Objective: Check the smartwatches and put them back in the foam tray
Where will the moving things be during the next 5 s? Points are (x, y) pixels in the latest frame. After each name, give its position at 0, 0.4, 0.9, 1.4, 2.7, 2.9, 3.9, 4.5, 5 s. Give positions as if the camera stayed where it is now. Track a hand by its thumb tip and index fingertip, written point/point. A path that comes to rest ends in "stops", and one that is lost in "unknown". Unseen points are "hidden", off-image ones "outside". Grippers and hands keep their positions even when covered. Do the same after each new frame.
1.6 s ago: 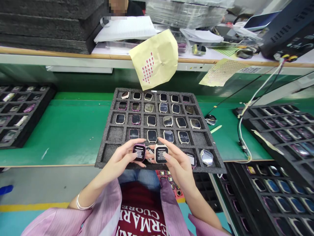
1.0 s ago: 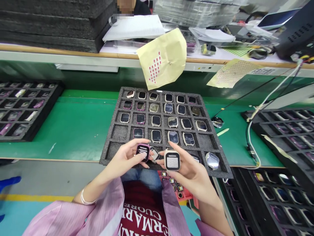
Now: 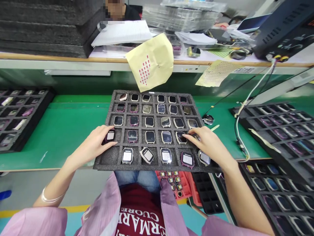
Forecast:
cream smartwatch: (195, 138) (197, 139) (199, 140) (201, 141) stops
purple smartwatch: (132, 136) (133, 135) (136, 133) (138, 137) (132, 147) (132, 146) (129, 140) (133, 143) (131, 143)
cream smartwatch: (181, 137) (180, 136) (183, 133) (162, 141) (159, 147) (158, 148) (158, 146) (158, 145) (157, 148)
left hand: (117, 142)/(116, 127) (135, 137)/(131, 134) (142, 136)/(142, 135) (143, 138)/(145, 130) (141, 150)/(145, 135) (140, 150)/(144, 133) (141, 147)/(138, 127) (134, 145)/(136, 134) (140, 146)/(137, 136)
right hand: (185, 135)/(187, 136) (177, 134)/(182, 134) (184, 129)/(181, 125) (165, 145)/(160, 128) (162, 153)/(157, 137) (161, 155)/(156, 138) (162, 150)/(156, 134) (161, 146)/(157, 130) (162, 146)/(157, 130)

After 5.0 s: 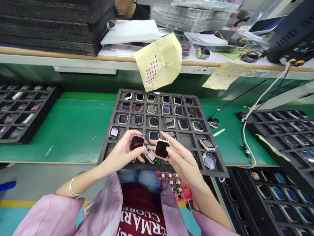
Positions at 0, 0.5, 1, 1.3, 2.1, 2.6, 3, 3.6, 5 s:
purple smartwatch: (137, 143) (135, 145) (137, 148) (137, 147) (135, 149) (135, 149) (135, 149) (137, 142) (139, 146)
cream smartwatch: (162, 149) (160, 155) (160, 154) (160, 153) (160, 154) (160, 154) (160, 154) (160, 149) (165, 153)
left hand: (144, 146)/(141, 135) (139, 149)/(142, 140) (143, 151)/(146, 137) (144, 150)/(147, 138) (144, 153)/(147, 140) (145, 153)/(147, 139) (143, 155)/(147, 141) (144, 148)/(143, 132) (144, 145)/(146, 135)
right hand: (167, 147)/(162, 131) (162, 159)/(158, 143) (162, 157)/(158, 142) (162, 156)/(157, 140) (162, 157)/(158, 141) (162, 157)/(157, 141) (161, 158)/(159, 143) (166, 148)/(160, 133) (168, 152)/(162, 135)

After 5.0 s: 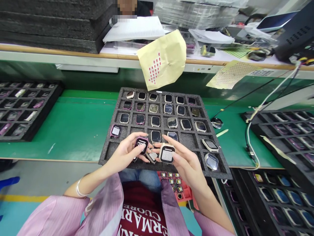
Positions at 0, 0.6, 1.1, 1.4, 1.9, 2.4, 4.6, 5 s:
purple smartwatch: (141, 146) (137, 129) (140, 136) (140, 138) (140, 141) (140, 144) stops
cream smartwatch: (167, 153) (188, 139) (188, 141) (187, 142) stops
cream smartwatch: (156, 136) (156, 136) (156, 136) (157, 138) (167, 141) (167, 126) hidden hidden
cream smartwatch: (173, 136) (173, 136) (174, 139) (173, 138) (223, 137) (210, 116) (199, 135) (193, 129)
left hand: (146, 145)/(148, 135) (144, 137)/(144, 120) (148, 146)/(144, 133) (161, 135)/(156, 135) (166, 142)/(161, 138) (165, 123)/(161, 119) unknown
right hand: (171, 153)/(165, 135) (187, 143)/(182, 130) (174, 138)/(171, 136) (170, 140)/(170, 134) (200, 132)/(186, 126) (199, 116)/(179, 113) (189, 141)/(177, 130) (192, 137)/(172, 124)

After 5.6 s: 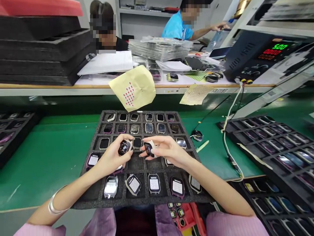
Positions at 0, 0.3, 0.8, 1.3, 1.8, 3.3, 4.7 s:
cream smartwatch: (125, 147) (127, 147) (129, 147) (128, 149) (128, 151) (130, 148) (131, 148)
cream smartwatch: (149, 148) (147, 146) (150, 144) (150, 146) (154, 160) stops
cream smartwatch: (181, 142) (181, 142) (181, 142) (181, 142) (181, 142) (150, 143) (151, 148)
left hand: (134, 151)/(133, 140) (131, 144)/(135, 138) (128, 149)/(134, 137) (131, 153)/(135, 139) (132, 156)/(135, 141) (136, 151)/(139, 140) (136, 152)/(140, 141)
right hand: (152, 151)/(143, 140) (150, 145)/(141, 134) (150, 147)/(144, 132) (147, 150)/(143, 133) (158, 165)/(149, 147) (152, 144)/(147, 134) (154, 152)/(146, 140)

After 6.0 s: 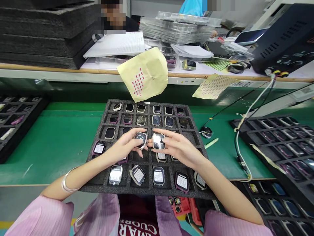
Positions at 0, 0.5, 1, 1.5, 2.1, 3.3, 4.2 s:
cream smartwatch: (141, 140) (141, 139) (143, 140) (141, 140) (143, 144) (137, 153) (137, 153)
cream smartwatch: (158, 141) (161, 140) (162, 140) (162, 137) (165, 135) (162, 137) (157, 140)
cream smartwatch: (110, 132) (110, 132) (110, 132) (110, 132) (110, 132) (109, 132) (132, 140)
left hand: (144, 141)/(147, 131) (140, 143)/(146, 130) (145, 143)/(148, 133) (146, 148)/(147, 132) (147, 143)/(149, 136) (114, 131)/(110, 131) (140, 144)/(142, 131)
right hand: (162, 139)/(153, 129) (165, 139)/(157, 127) (164, 140)/(157, 127) (168, 136)/(159, 124) (169, 134)/(162, 123) (166, 137)/(160, 125) (160, 141)/(154, 128)

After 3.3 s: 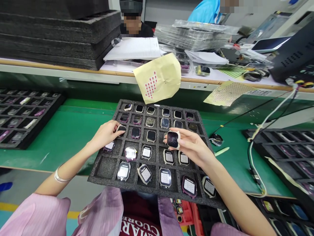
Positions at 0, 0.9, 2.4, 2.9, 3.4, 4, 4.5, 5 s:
cream smartwatch: (173, 139) (167, 141) (170, 143) (171, 144) (167, 142) (170, 143) (170, 145) (192, 144)
cream smartwatch: (121, 130) (144, 139) (141, 138) (141, 138) (146, 141) stops
left hand: (124, 130)/(120, 129) (150, 145)/(152, 132) (145, 143)/(150, 132) (144, 142)/(149, 130) (147, 139)/(151, 133) (147, 146)/(153, 133) (150, 145)/(153, 134) (152, 146)/(153, 134)
right hand: (177, 140)/(171, 128) (171, 142)/(165, 130) (172, 144)/(166, 133) (173, 145)/(168, 133) (170, 140)/(162, 130) (170, 142)/(165, 130) (179, 137)/(164, 134) (188, 150)/(184, 133)

